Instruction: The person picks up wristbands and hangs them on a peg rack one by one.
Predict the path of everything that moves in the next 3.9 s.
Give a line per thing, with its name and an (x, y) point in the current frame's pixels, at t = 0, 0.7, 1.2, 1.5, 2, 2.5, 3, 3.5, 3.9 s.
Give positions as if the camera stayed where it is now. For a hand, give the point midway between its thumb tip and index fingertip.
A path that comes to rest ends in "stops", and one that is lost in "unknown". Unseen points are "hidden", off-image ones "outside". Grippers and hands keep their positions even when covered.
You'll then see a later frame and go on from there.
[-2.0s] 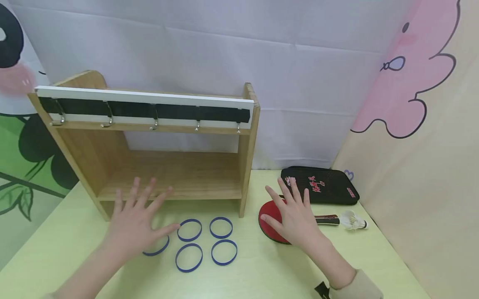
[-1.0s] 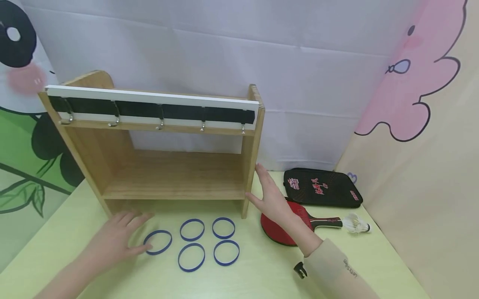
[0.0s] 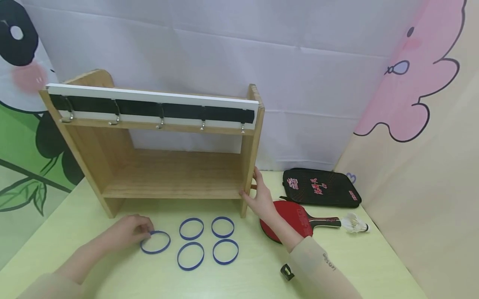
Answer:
blue wristband: (156, 243) (151, 231) (133, 208) (113, 188) (69, 144) (68, 128) (70, 137) stops
left hand: (147, 234) (143, 219) (127, 194) (103, 175) (45, 127) (43, 111) (47, 120) (53, 115) (91, 139)

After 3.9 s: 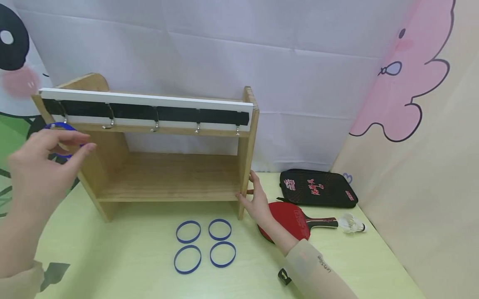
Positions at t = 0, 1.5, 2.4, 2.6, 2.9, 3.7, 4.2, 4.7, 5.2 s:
blue wristband: (188, 259) (188, 259) (187, 256) (188, 254) (189, 249) (174, 217) (152, 190) (111, 149) (101, 134)
left hand: (85, 142) (185, 245) (187, 242) (187, 240) (187, 237) (166, 210) (135, 183) (79, 145) (73, 134)

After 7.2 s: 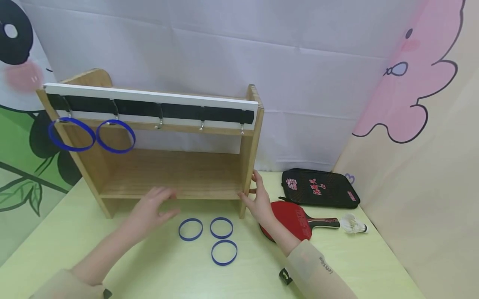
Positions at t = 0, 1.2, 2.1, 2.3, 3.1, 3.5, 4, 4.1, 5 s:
blue wristband: (191, 229) (191, 230) (192, 227) (190, 226) (188, 215) (186, 202) (174, 178) (172, 165) (161, 137)
left hand: (174, 201) (179, 239) (184, 230) (184, 227) (185, 209) (178, 194) (165, 164) (158, 152) (148, 125)

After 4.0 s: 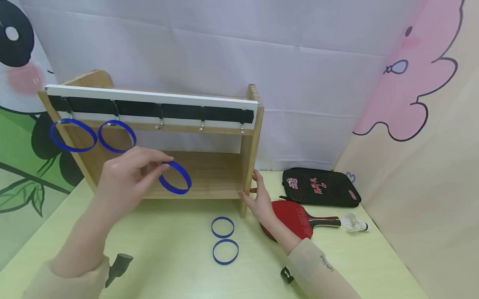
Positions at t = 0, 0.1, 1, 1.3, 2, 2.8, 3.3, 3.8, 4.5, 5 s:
blue wristband: (174, 178) (172, 165) (161, 137) stops
left hand: (166, 163) (159, 152) (148, 125) (149, 127) (171, 153) (215, 218) (216, 237) (211, 245) (210, 248) (212, 244)

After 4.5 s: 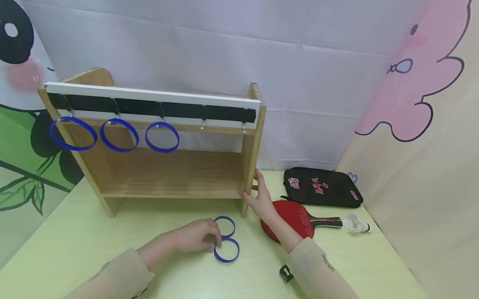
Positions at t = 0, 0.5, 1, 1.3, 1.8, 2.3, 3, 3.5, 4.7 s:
blue wristband: (226, 250) (228, 246) (225, 238) (222, 229) (223, 207) (220, 178) (201, 142) stops
left hand: (210, 248) (213, 244) (214, 234) (213, 225) (209, 202) (200, 172) (181, 142) (183, 144) (202, 188)

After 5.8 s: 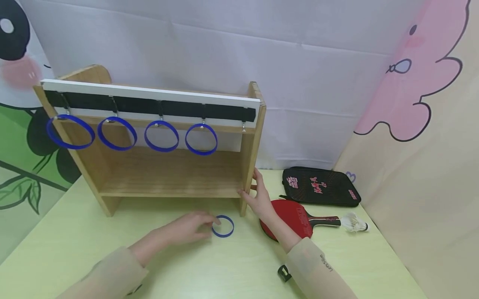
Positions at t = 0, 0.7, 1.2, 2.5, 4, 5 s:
blue wristband: (223, 226) (223, 226) (222, 228) (219, 213) (244, 140) (241, 143)
left hand: (210, 230) (209, 235) (209, 231) (208, 210) (224, 138) (222, 148)

